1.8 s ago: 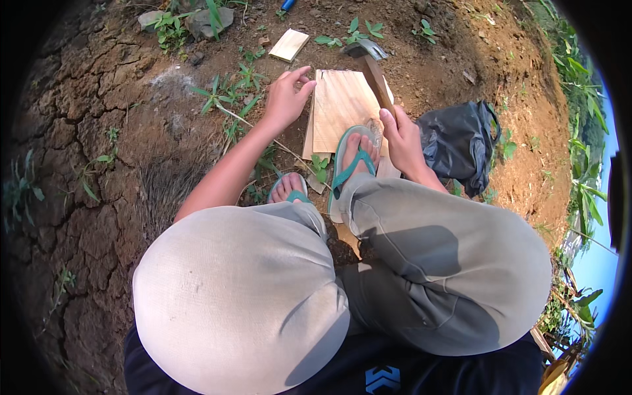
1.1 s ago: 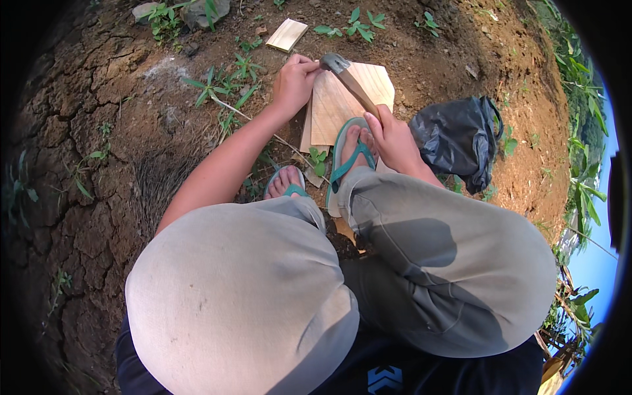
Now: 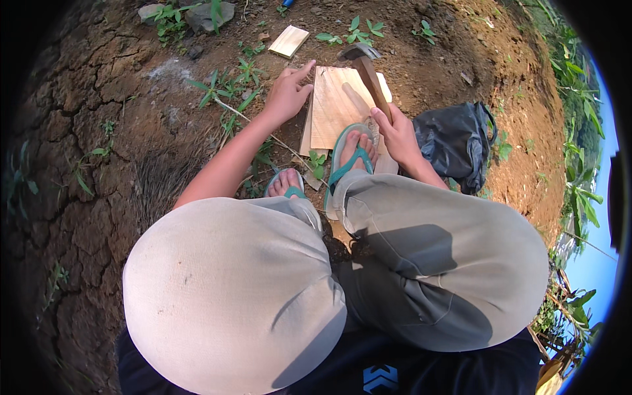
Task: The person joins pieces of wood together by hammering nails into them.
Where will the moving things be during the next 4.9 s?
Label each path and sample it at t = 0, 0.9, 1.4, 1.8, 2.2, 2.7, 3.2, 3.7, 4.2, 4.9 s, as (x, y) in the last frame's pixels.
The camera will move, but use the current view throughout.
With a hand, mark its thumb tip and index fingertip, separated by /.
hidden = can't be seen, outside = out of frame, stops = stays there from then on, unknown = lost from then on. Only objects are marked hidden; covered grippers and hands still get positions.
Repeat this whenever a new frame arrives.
claw hammer with wooden handle: (370, 77) (335, 67) (339, 64) (379, 48) (379, 45) (320, 33) (315, 62) (341, 65) (344, 67) (341, 72)
wide wooden board with cut corner: (346, 107) (344, 115) (343, 115) (358, 112) (356, 111) (334, 109) stops
long pale wooden plank: (306, 133) (306, 133) (306, 133) (318, 108) (312, 107) (290, 103) (314, 59) stops
left hand: (311, 87)/(311, 68) (321, 127)/(305, 110) (321, 129)/(304, 111) (312, 80)/(305, 64) (313, 85)/(303, 73) (278, 79)/(274, 68) (310, 111)/(286, 89) (302, 106)/(285, 78) (303, 99)/(294, 70) (300, 94)/(289, 85)
right hand: (371, 109)/(378, 113) (351, 101)/(354, 77) (348, 103)/(360, 82) (375, 99)/(384, 76) (376, 96)/(383, 76) (333, 81)/(333, 58) (339, 80)/(343, 66) (354, 95)/(363, 88) (355, 95)/(363, 85) (355, 98)/(363, 94)

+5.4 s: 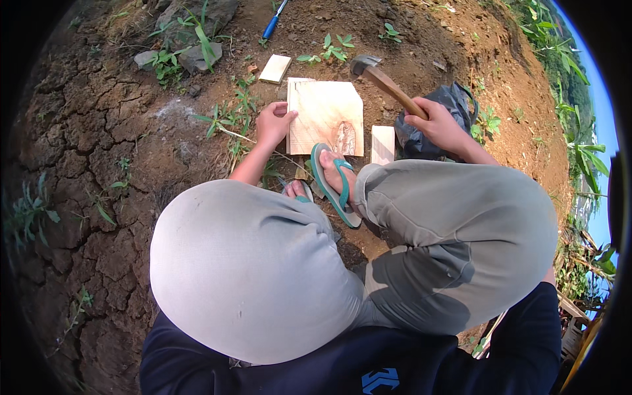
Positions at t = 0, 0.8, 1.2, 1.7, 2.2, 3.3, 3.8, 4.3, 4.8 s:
claw hammer with wooden handle: (389, 86) (308, 91) (311, 92) (308, 95) (307, 99) (304, 56) (303, 38) (312, 31) (305, 69)
wide wooden board with cut corner: (325, 118) (313, 124) (313, 125) (314, 124) (313, 126) (316, 121) stops
left hand: (294, 113)/(284, 105) (285, 125)/(271, 118) (285, 122)/(276, 121) (287, 121)/(279, 121) (287, 121)/(279, 120) (287, 134)/(278, 132) stops
right hand: (407, 117)/(411, 116) (327, 108)/(333, 110) (338, 108)/(340, 107) (336, 110)/(338, 104) (334, 111)/(342, 110) (333, 77)/(338, 79) (329, 65)/(336, 64) (336, 59)/(340, 62) (330, 90)/(335, 88)

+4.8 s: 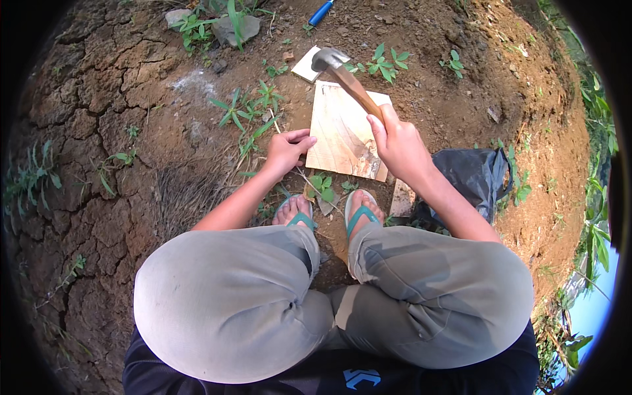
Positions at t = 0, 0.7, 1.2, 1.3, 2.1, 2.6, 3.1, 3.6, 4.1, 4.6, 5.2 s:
claw hammer with wooden handle: (353, 86) (354, 75) (366, 82) (349, 103) (372, 77) (393, 115) (434, 111) (458, 109) (460, 96) (447, 90) (424, 102)
wide wooden board with cut corner: (350, 132) (349, 129) (351, 125) (352, 125) (352, 119) (352, 122) (359, 131) (388, 143) (384, 138) (375, 138) (348, 138)
metal nail: (323, 92) (323, 92) (323, 92) (323, 92) (323, 92) (323, 92) (323, 92) (402, 120) (402, 110) (396, 107) (315, 101)
left hand: (315, 139)/(309, 132) (314, 142)/(305, 134) (317, 141)/(299, 140) (319, 139)/(296, 142) (318, 142)/(302, 142) (328, 150)/(313, 129) (339, 163)/(333, 110) (380, 190)/(385, 129) (374, 185)/(381, 125) (365, 183)/(369, 123) (322, 149)/(307, 124)
right hand: (372, 121)/(379, 118) (370, 117)/(380, 114) (377, 121)/(385, 111) (366, 127)/(377, 123) (379, 110)/(386, 109) (380, 150)/(401, 138) (410, 132)/(410, 131) (419, 121)/(432, 122) (417, 114)/(433, 113) (403, 113)/(422, 106) (394, 132)/(403, 125)

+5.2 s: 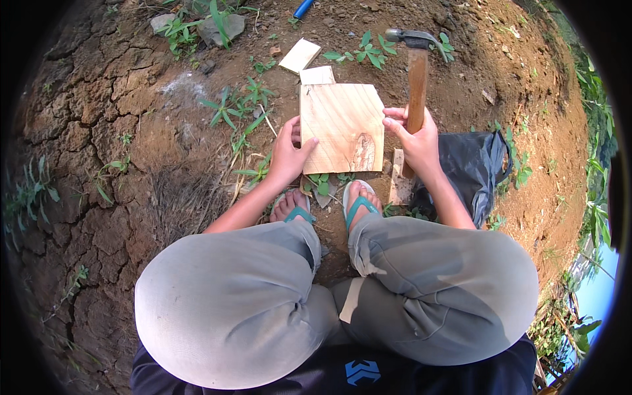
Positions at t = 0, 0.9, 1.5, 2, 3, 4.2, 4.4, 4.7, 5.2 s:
claw hammer with wooden handle: (417, 87) (371, 115) (535, 115) (432, 116) (357, 104) (345, 123) (348, 124) (346, 123) (321, 96)
wide wooden board with cut corner: (342, 128) (339, 128) (440, 80) (373, 138) (317, 143) (317, 143) (317, 143) (317, 143) (327, 154)
long pale wooden plank: (317, 77) (317, 77) (323, 107) (259, 114) stops
metal nail: (308, 92) (308, 92) (308, 92) (308, 92) (305, 100) (284, 118) (287, 116) (289, 115) (290, 121)
left hand: (316, 141)/(300, 117) (302, 119)/(300, 109) (337, 119)/(313, 79) (262, 129)/(256, 97) (305, 107)/(305, 101) (287, 122)/(290, 115) (287, 127)/(291, 116) (290, 125)/(292, 115) (283, 134)/(288, 113)
right hand: (387, 119)/(397, 112) (366, 153)/(375, 139) (485, 133)/(504, 130) (400, 153)/(411, 138) (367, 133)/(376, 123) (363, 148)/(370, 138) (366, 149)/(372, 139) (363, 148)/(370, 139) (342, 118)/(343, 105)

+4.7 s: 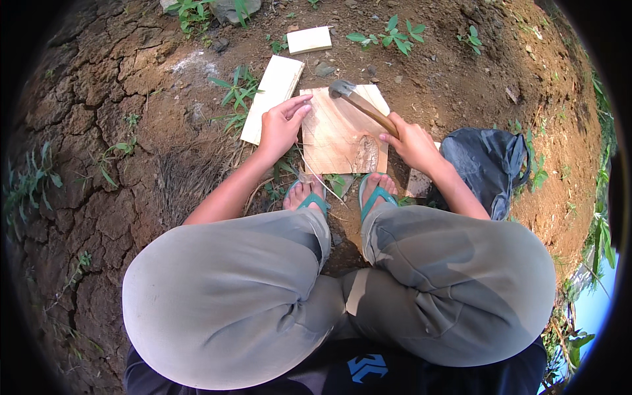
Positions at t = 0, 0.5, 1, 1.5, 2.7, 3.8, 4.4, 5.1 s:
claw hammer with wooden handle: (367, 108) (342, 79) (347, 98) (354, 120) (350, 127) (358, 98) (351, 93) (377, 116)
wide wooden board with cut corner: (344, 130) (345, 131) (345, 140) (345, 142) (345, 142) (345, 142) (356, 138) (355, 138)
metal nail: (308, 97) (309, 101) (309, 104) (310, 107) (306, 107) (309, 105) (318, 100) (329, 93)
left hand: (308, 107)/(310, 97) (301, 116)/(306, 95) (304, 112)/(309, 106) (307, 115)/(311, 108) (303, 115)/(305, 109) (309, 112)/(310, 107) (315, 115)/(313, 101) (329, 98)/(327, 94)
right hand: (384, 136)/(391, 126) (363, 103)/(365, 90) (367, 121)/(366, 96) (366, 153)/(372, 140) (367, 151)/(378, 142) (362, 138)/(370, 106) (368, 121)/(375, 96) (383, 139)/(390, 127)

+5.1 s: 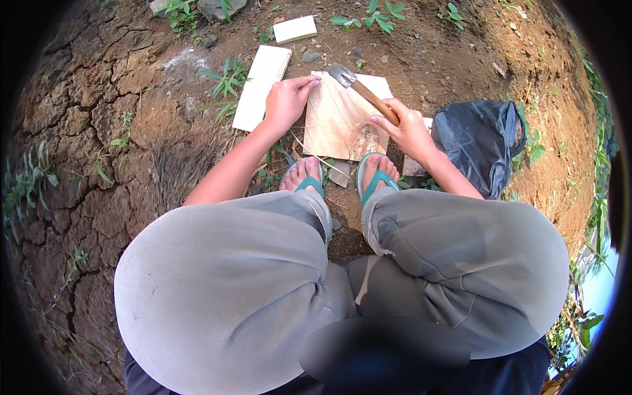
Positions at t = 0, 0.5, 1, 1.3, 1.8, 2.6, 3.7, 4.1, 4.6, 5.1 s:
claw hammer with wooden handle: (366, 95) (367, 78) (366, 72) (367, 82) (377, 100) (367, 97) (371, 86) (357, 96) (371, 71) (377, 70)
wide wooden board with cut corner: (346, 118) (341, 114) (344, 114) (343, 123) (343, 136) stops
metal nail: (317, 79) (317, 71) (325, 78) (329, 82) (336, 89) (338, 89) (337, 84) (336, 86) stops
left hand: (317, 82)/(315, 79) (315, 72)/(315, 70) (317, 80)/(316, 63) (320, 89)/(320, 70) (330, 93)/(333, 84) (332, 86)/(326, 82) (330, 86)/(327, 79) (254, 83)/(252, 75) (229, 73)/(224, 64) (230, 79)/(223, 67)
right hand: (374, 116)/(381, 106) (379, 103)/(381, 97) (372, 110)/(385, 83) (374, 120)/(386, 93) (382, 130)/(395, 114) (380, 119)/(384, 114) (379, 114)/(386, 109) (376, 116)/(384, 109) (382, 105)/(391, 99) (378, 105)/(389, 102)

